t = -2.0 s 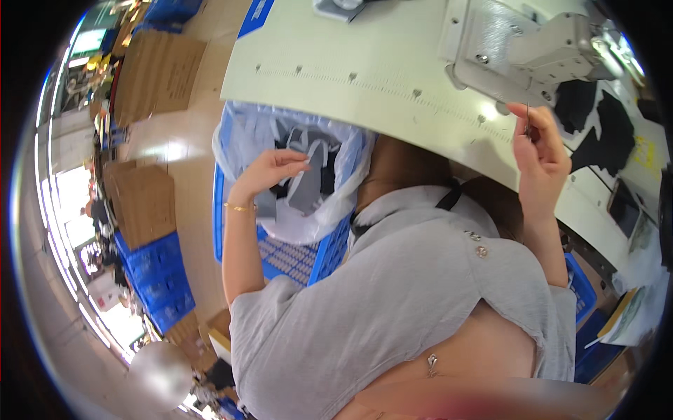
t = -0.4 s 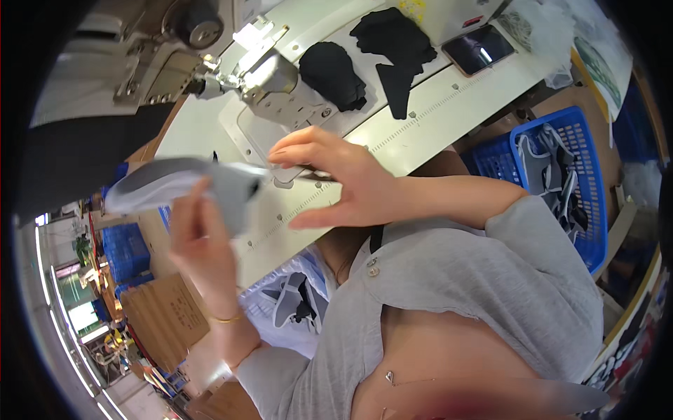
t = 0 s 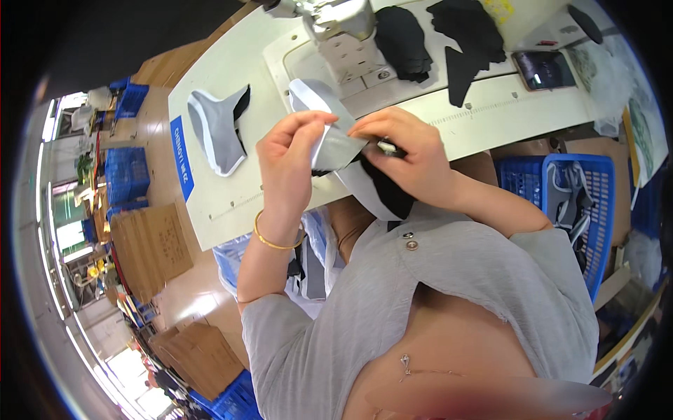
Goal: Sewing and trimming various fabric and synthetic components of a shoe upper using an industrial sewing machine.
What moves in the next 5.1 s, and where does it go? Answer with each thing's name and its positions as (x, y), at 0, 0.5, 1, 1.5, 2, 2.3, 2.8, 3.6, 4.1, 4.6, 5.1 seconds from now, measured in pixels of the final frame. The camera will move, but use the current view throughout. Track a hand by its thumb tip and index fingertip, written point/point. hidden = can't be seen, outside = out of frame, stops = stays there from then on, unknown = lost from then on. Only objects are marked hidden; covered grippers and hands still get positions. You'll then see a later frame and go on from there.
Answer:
gray shoe upper with white trim and black lining: (347, 152) (372, 179) (381, 176) (393, 167) (398, 179) (394, 174) (389, 178) (340, 119) (340, 116) (331, 108) (343, 123)
metal thread snips: (384, 147) (397, 127) (456, 74) (472, 73) (394, 121) (399, 120) (397, 125) (372, 36) (374, 33) (370, 32) (378, 53)
triangular black fabric piece: (460, 76) (460, 76) (451, 91) (435, 93) (374, 159) (368, 156) (352, 157) (308, 63) (309, 59) (314, 53) (316, 38)
left hand: (316, 123)/(328, 117) (320, 175)/(338, 150) (353, 124)/(356, 131) (353, 118)/(362, 111) (348, 127)/(355, 117) (351, 126)/(352, 116) (336, 127)/(335, 116) (297, 31)/(298, 23) (299, 25)/(294, 24) (295, 28)/(285, 23) (316, 72)/(326, 42)
right hand: (358, 152)/(362, 137) (376, 142)/(378, 133) (438, 70)/(442, 60) (447, 80)/(449, 71) (378, 133)/(386, 135) (386, 136)/(393, 134) (386, 144)/(388, 132) (347, 50)/(352, 59) (349, 47)/(354, 56) (344, 45)/(349, 54) (352, 69)/(351, 68)

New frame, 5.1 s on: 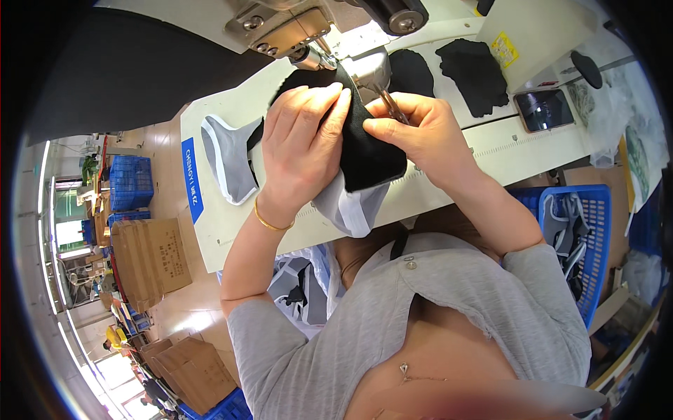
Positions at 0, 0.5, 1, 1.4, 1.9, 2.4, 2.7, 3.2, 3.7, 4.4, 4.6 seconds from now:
gray shoe upper with white trim and black lining: (357, 173) (362, 179) (360, 177) (350, 168) (344, 150) (327, 139) (322, 146) (351, 200) (359, 209) (377, 191) (372, 186)
metal thread snips: (392, 106) (396, 111) (395, 114) (382, 105) (382, 82) (386, 84) (366, 102) (432, 140) (352, 166) (437, 65) (423, 56)
triangular black fabric piece: (334, 86) (334, 83) (328, 82) (314, 76) (296, 80) (280, 85) (283, 85) (337, 161) (371, 187) (410, 219) (411, 212)
rounded black fabric piece: (410, 72) (410, 72) (410, 72) (410, 72) (410, 72) (410, 72) (410, 72) (410, 72) (410, 72) (410, 72) (418, 92)
left hand: (334, 121)/(346, 95) (342, 126)/(347, 101) (341, 128)/(349, 104) (325, 112)/(338, 92) (315, 94)/(324, 78) (296, 97)/(281, 77) (278, 88)/(283, 83) (330, 172)/(336, 160) (336, 195)/(339, 180) (348, 161)/(347, 168) (346, 157)/(343, 166)
right hand: (368, 122)/(367, 119) (373, 130)/(370, 120) (372, 131)/(368, 121) (359, 117)/(359, 111) (364, 92)/(362, 98) (368, 94)/(369, 94) (364, 119)/(360, 83) (420, 152)/(422, 133) (365, 176)/(372, 166) (422, 74)/(426, 65) (412, 66)/(416, 54)

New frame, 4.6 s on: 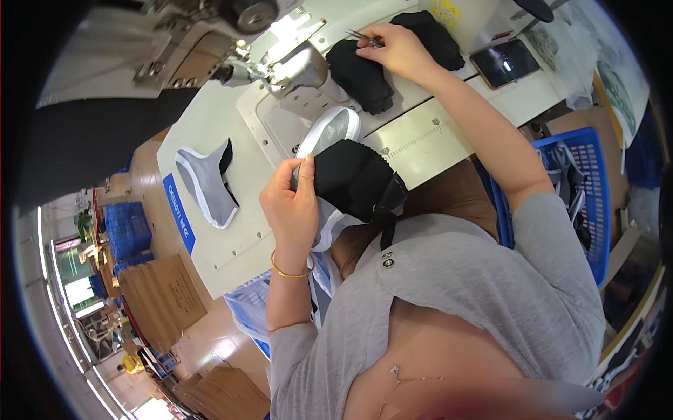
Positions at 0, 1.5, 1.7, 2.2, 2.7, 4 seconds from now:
gray shoe upper with white trim and black lining: (342, 181) (334, 231) (335, 228) (332, 227) (289, 212) (273, 132)
metal thread snips: (368, 40) (362, 145) (370, 147) (367, 135) (359, 129) (321, 83)
rounded black fabric piece: (357, 76) (365, 205) (364, 200) (358, 200) (330, 191) (248, 124)
left hand: (309, 159)/(309, 168) (322, 185)/(325, 178) (319, 185)/(319, 179) (316, 186)/(315, 178) (274, 157)/(270, 151) (204, 80)/(207, 69)
right hand: (360, 53)/(361, 40) (354, 168)/(354, 155) (358, 165)/(360, 158) (352, 162)/(361, 156) (340, 150)/(350, 148) (291, 101)/(299, 109)

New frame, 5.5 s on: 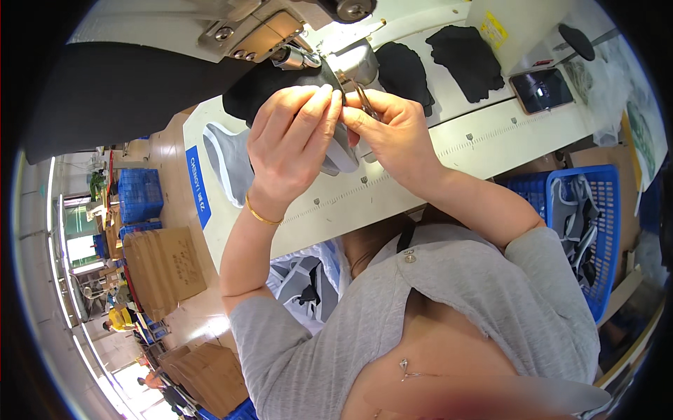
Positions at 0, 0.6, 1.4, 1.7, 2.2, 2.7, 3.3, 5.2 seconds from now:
gray shoe upper with white trim and black lining: (336, 147) (328, 145) (331, 146) (306, 121) (252, 179) (365, 207) (383, 217) (337, 167)
metal thread snips: (365, 102) (353, 89) (355, 87) (347, 140) (321, 131) (365, 135) (418, 143) (377, 80)
rounded black fabric piece: (258, 89) (248, 86) (275, 92) (282, 94) (252, 179) hidden hidden hidden
left hand: (327, 117)/(333, 94) (314, 111)/(322, 87) (299, 101)/(314, 74) (251, 56)/(249, 40) (239, 139)/(224, 134) (337, 171)/(345, 127) (355, 177)/(357, 175) (304, 77)/(304, 69)
right hand: (341, 113)/(334, 112) (334, 105)/(324, 108) (336, 105)/(316, 93) (338, 134)/(314, 115) (299, 142)/(290, 118) (353, 161)/(353, 154) (388, 111)/(374, 143) (349, 101)/(361, 107)

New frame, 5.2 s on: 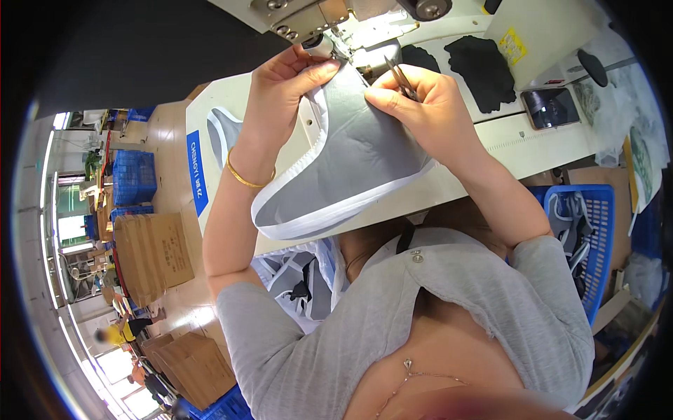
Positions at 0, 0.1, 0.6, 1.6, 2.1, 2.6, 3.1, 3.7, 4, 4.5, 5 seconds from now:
gray shoe upper with white trim and black lining: (352, 163) (352, 157) (344, 151) (335, 133) (332, 134) (343, 169) (378, 190) (386, 196) (395, 203) stops
metal thread snips: (402, 81) (403, 72) (398, 75) (393, 70) (396, 71) (398, 95) (411, 116) (417, 137) (413, 193) (413, 165) (411, 169)
triangular black fabric piece: hidden hidden hidden hidden hidden (350, 112) (369, 131) (385, 128) (363, 187) (371, 188) (370, 181)
left hand: (328, 68)/(328, 60) (326, 64)/(323, 54) (324, 62)/(321, 51) (297, 44)/(315, 41) (278, 49)/(301, 42) (321, 118)/(321, 105) (351, 176)/(344, 170) (352, 171)/(350, 155) (342, 157)/(354, 167) (361, 184)/(356, 176) (360, 169)/(352, 163)
right hand: (372, 98)/(382, 105) (372, 85)/(386, 95) (369, 88)/(381, 100) (365, 80)/(373, 91) (367, 84)/(367, 86) (382, 106)/(375, 123) (378, 146)/(378, 131) (386, 161)/(388, 150) (399, 180)/(386, 176) (395, 178)/(384, 162) (391, 172)/(392, 161)

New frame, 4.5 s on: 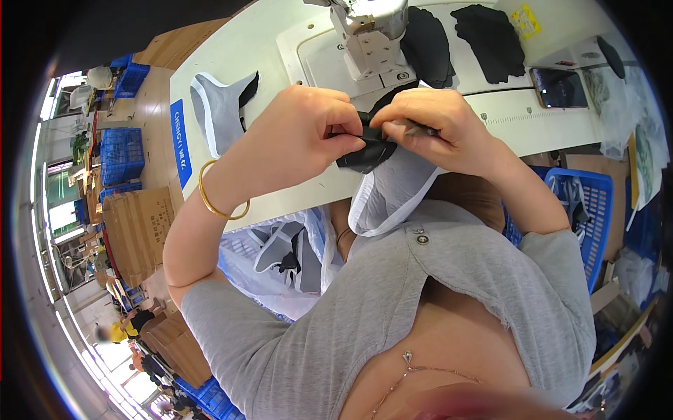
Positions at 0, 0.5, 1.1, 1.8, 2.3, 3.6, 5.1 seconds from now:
gray shoe upper with white trim and black lining: (391, 181) (390, 175) (382, 177) (353, 117) (342, 109) (346, 96) (380, 83)
metal thread snips: (415, 129) (413, 134) (422, 118) (414, 29) (409, 42) (402, 24) (413, 27)
triangular black fabric piece: (367, 153) (366, 146) (365, 134) (331, 54) (326, 52) (321, 38) (322, 15)
left hand: (356, 148)/(350, 140) (354, 132)/(347, 125) (350, 111)/(349, 105) (327, 17)/(314, 10) (311, 16)/(308, 8) (316, 20)/(317, 21) (342, 43)/(351, 22)
right hand: (394, 143)/(383, 125) (390, 136)/(392, 124) (392, 126)/(398, 115) (379, 41)/(388, 51) (375, 47)/(386, 56) (369, 29)/(383, 43) (380, 30)/(385, 40)

